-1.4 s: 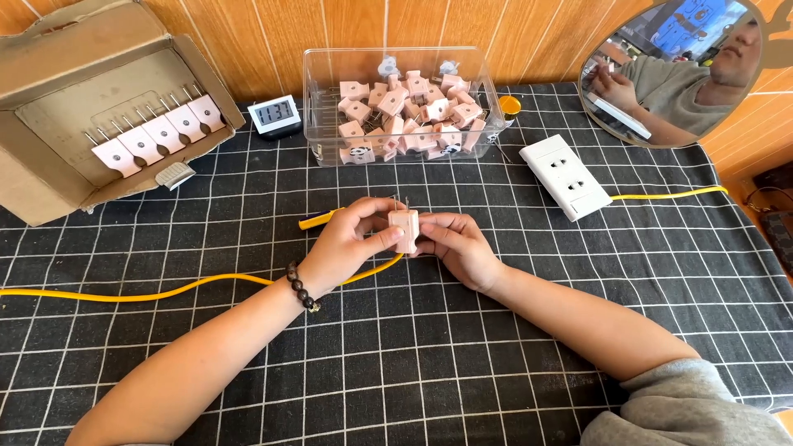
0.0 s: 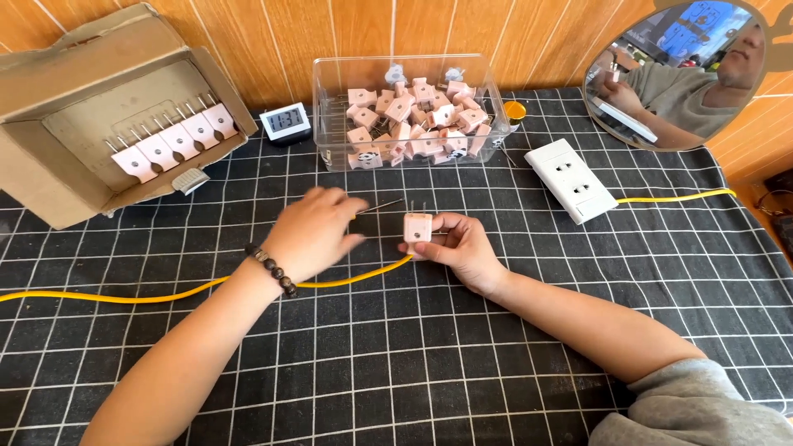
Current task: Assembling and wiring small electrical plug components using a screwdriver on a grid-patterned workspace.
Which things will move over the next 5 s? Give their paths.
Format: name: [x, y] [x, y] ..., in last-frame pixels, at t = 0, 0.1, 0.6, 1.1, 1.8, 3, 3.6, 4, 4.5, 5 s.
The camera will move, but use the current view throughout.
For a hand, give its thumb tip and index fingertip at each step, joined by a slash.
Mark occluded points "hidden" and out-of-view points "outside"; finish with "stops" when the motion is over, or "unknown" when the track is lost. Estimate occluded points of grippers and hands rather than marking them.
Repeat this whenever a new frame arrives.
yellow-handled screwdriver: [357, 213] [349, 217] [356, 220] [368, 239] [385, 253] [395, 261] [379, 260] [397, 255] [377, 254] [400, 250]
left hand: [358, 235]/[362, 206] [334, 232]/[340, 211] [373, 242]/[372, 217] [388, 245]/[364, 241] [383, 265]/[393, 252] [376, 266]/[387, 243] [383, 270]/[398, 244] [393, 272]/[408, 268] [388, 266]/[395, 239] [396, 270]/[402, 277]

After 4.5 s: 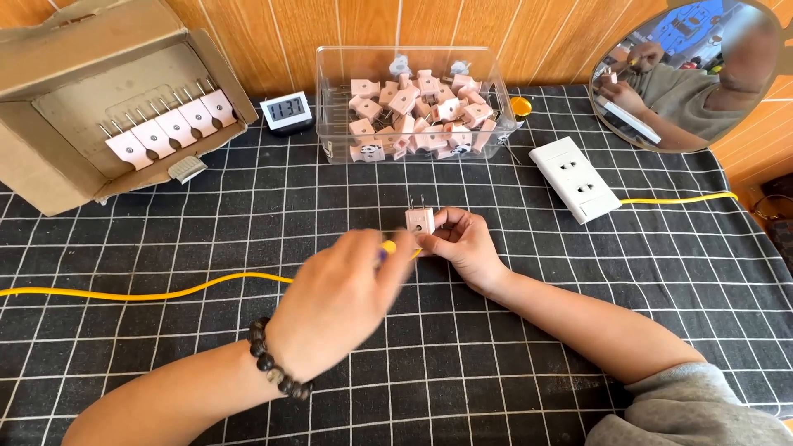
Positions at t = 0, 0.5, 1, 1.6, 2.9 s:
pink plug with yellow cable: [420, 222] [420, 221] [422, 218] [422, 216] [436, 232]
yellow-handled screwdriver: [390, 247] [413, 241] [410, 239] [408, 234] [344, 207]
left hand: [396, 260]/[404, 232] [405, 263]/[412, 271] [407, 261]/[408, 249] [389, 251]/[393, 248] [419, 251]/[415, 216]
right hand: [420, 240]/[428, 233] [419, 238]/[427, 232] [415, 233]/[424, 228] [418, 231]/[425, 226] [444, 228]/[435, 230]

